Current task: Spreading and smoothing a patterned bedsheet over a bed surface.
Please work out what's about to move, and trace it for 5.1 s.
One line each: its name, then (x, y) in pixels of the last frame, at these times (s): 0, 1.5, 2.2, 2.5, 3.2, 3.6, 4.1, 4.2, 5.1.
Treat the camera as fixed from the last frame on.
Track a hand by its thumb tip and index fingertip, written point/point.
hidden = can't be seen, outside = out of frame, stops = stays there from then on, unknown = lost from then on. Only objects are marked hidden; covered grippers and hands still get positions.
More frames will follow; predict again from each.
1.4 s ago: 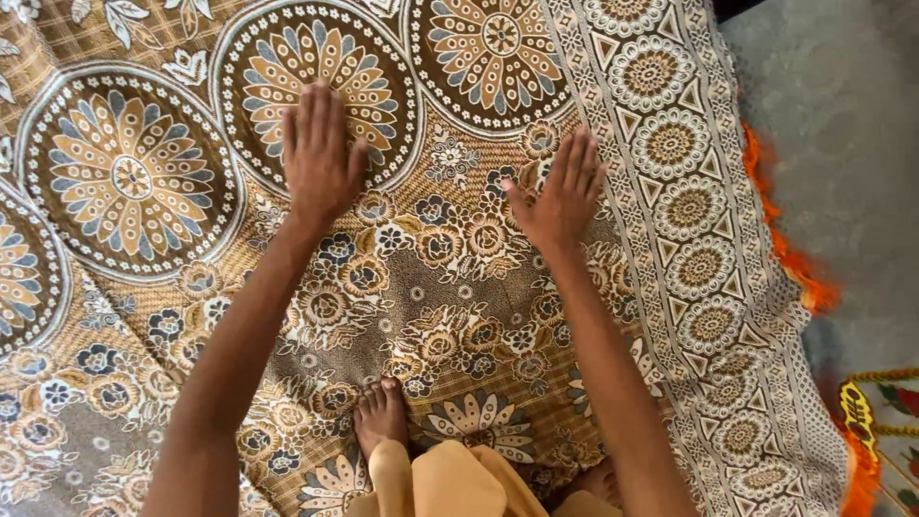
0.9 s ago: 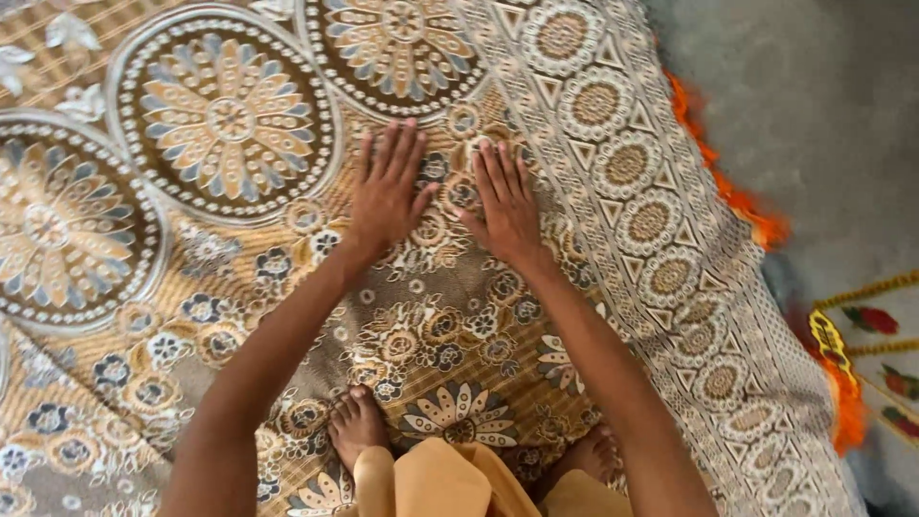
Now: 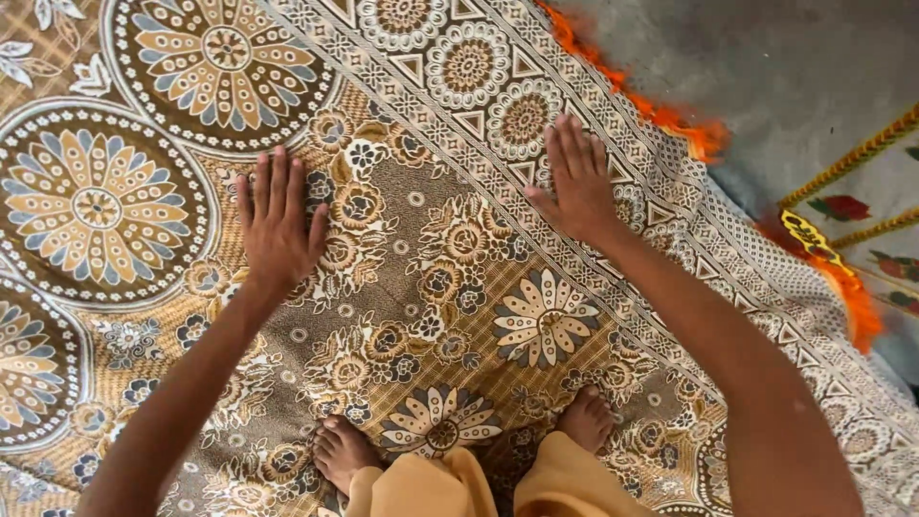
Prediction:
brown floral patterned bedsheet with orange fringe: (438, 266) (549, 294) (571, 298) (566, 300) (565, 303) stops
left hand: (324, 202)/(290, 154) (613, 137)/(624, 99) (681, 236)/(699, 192) (691, 226)/(705, 175) (688, 212)/(701, 170) (691, 209)/(706, 171) (686, 201)/(686, 168) (675, 198)/(687, 170) (659, 174)/(668, 146)
right hand: (525, 194)/(546, 131) (722, 242)/(740, 226) (784, 247)/(802, 247) (785, 244)/(795, 244) (721, 225)/(747, 204) (708, 222)/(729, 212) (699, 216)/(736, 183) (695, 213)/(728, 179) (667, 193)/(693, 153)

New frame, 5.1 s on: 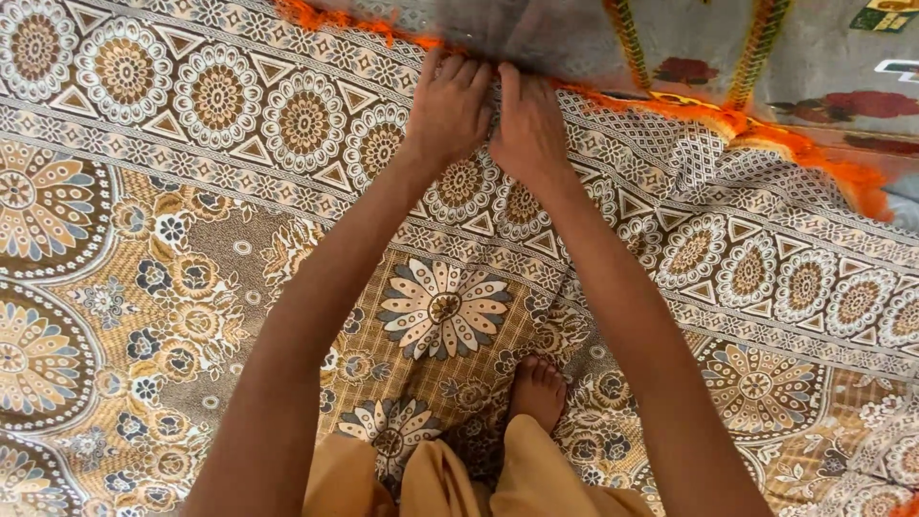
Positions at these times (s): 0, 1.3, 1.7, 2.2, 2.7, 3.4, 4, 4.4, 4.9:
left hand: (485, 102)/(483, 64) (440, 100)/(446, 75) (398, 87)/(401, 68) (383, 85)/(389, 70) (365, 68)/(372, 55) (316, 55)/(325, 60) (323, 68)/(330, 64) (363, 73)/(351, 55) (545, 131)/(557, 91)
right hand: (506, 120)/(502, 63) (470, 123)/(480, 98) (475, 124)/(482, 111) (441, 108)/(443, 96) (427, 103)/(426, 74) (412, 95)/(408, 68) (459, 98)/(472, 68) (578, 127)/(603, 95) (610, 136)/(637, 100)

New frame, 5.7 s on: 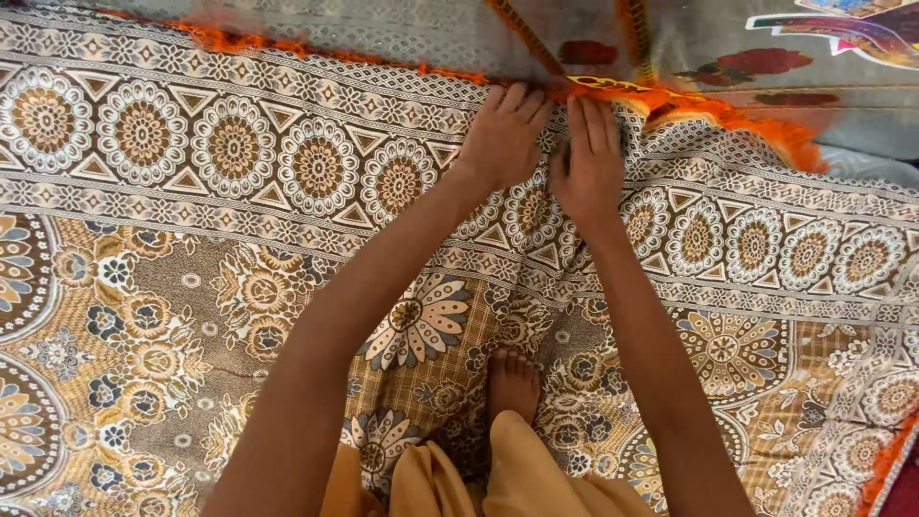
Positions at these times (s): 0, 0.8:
left hand: (533, 144)/(547, 95) (354, 163)/(334, 113)
right hand: (563, 141)/(577, 97) (513, 139)/(519, 95)

